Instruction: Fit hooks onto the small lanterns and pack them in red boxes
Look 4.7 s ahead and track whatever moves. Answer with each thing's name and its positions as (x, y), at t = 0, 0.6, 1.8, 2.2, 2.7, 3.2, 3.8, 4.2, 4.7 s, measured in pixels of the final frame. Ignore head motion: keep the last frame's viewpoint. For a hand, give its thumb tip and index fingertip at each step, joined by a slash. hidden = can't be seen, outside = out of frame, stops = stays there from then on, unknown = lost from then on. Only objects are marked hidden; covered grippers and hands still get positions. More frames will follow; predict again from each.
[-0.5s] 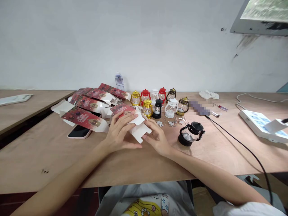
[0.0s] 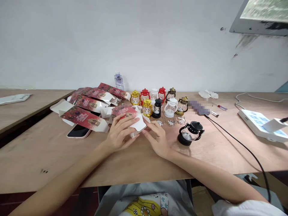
red printed cardboard box: (130, 118) (134, 120) (128, 119) (127, 120) (126, 121) (125, 121) (131, 123) (131, 126) (132, 127)
left hand: (137, 133)/(136, 132) (140, 140)/(141, 142) (141, 135)/(135, 136) (139, 133)/(144, 129) (139, 135)/(141, 128) (137, 133)/(141, 131) (136, 131)/(140, 125) (141, 142)/(141, 125) (138, 135)/(138, 130)
right hand: (144, 131)/(141, 120) (149, 132)/(139, 129) (141, 137)/(139, 137) (142, 134)/(143, 137) (142, 133)/(143, 134) (139, 136)/(142, 138) (145, 127)/(149, 131) stops

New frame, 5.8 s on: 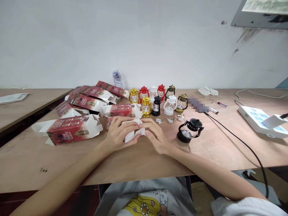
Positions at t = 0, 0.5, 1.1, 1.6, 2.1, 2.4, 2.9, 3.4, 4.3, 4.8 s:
red printed cardboard box: (127, 127) (126, 127) (127, 128) (128, 128) (127, 120) (132, 124) (141, 127) (143, 132) (143, 125) (143, 127)
large black lantern: (190, 130) (190, 130) (190, 130) (190, 130) (190, 130) (190, 130) (190, 129) (137, 110) (141, 119) (143, 124)
left hand: (139, 132)/(139, 129) (142, 138)/(138, 131) (143, 140)/(138, 134) (143, 148)/(139, 143) (129, 121)/(116, 102) (134, 125)/(120, 108) (142, 134)/(125, 117) (143, 135)/(127, 118) (144, 136)/(129, 110) (143, 138)/(140, 121)
right hand: (146, 132)/(137, 130) (139, 134)/(141, 126) (139, 132)/(143, 126) (137, 141)/(135, 124) (137, 142)/(130, 144) (154, 135)/(146, 131) (188, 134)/(195, 117) (141, 110)/(147, 84) (138, 124)/(136, 119) (143, 114)/(144, 95)

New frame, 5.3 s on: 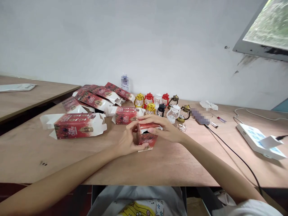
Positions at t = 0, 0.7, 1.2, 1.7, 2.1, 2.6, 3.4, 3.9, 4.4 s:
red printed cardboard box: (147, 134) (154, 84) (148, 86) (144, 87) stops
small gold lantern: (151, 109) (151, 109) (151, 109) (151, 109) (151, 109) (148, 104) (162, 123) stops
left hand: (147, 145)/(139, 121) (147, 140)/(142, 122) (145, 139)/(143, 139) (144, 136)/(142, 136) (143, 132)/(142, 129) (144, 130)/(141, 122) (157, 133)/(156, 118) (148, 129)/(148, 127) (147, 127)/(146, 128)
right hand: (150, 131)/(139, 123) (160, 91)/(160, 67) unknown

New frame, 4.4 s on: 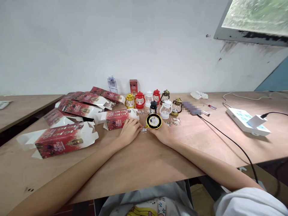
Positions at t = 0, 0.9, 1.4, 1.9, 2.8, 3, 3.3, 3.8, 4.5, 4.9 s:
left hand: (142, 128)/(141, 128) (150, 124)/(149, 125) (151, 121)/(150, 123) (144, 128)/(143, 128) (154, 123)/(150, 124) (153, 120)/(150, 120) (144, 122)/(144, 123) (138, 129)/(140, 130) (142, 115)/(141, 116) (152, 122)/(153, 123)

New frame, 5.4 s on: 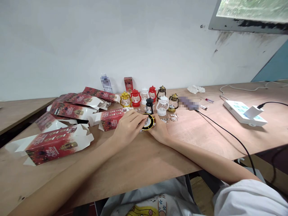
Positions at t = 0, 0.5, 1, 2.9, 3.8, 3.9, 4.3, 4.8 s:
small white battery cover: hidden hidden hidden hidden (138, 111) (140, 112) (146, 120) (147, 120)
left hand: (145, 119)/(147, 119) (148, 126)/(153, 127) (146, 123)/(152, 122) (137, 128)/(140, 124) (139, 110)/(137, 109) (142, 112)/(140, 112) (147, 119)/(145, 120) (145, 122)/(147, 124)
right hand: (147, 126)/(149, 120) (149, 125)/(150, 118) (144, 129)/(148, 117) (144, 129)/(150, 115) (142, 130)/(147, 117) (142, 131)/(147, 117) (143, 130)/(149, 117) (144, 128)/(150, 116)

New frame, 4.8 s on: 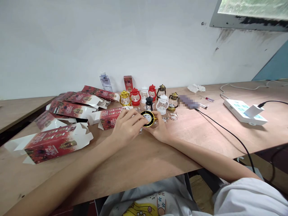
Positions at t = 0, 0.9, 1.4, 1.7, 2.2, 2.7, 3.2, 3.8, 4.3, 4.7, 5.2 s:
left hand: (145, 121)/(146, 123) (143, 119)/(146, 122) (146, 125)/(143, 119) (145, 124)/(142, 122) (147, 125)/(142, 121) (147, 122)/(145, 122) (147, 121)/(144, 121) (142, 128)/(141, 129) (142, 130)/(141, 131) (134, 112)/(133, 115) (143, 118)/(141, 120)

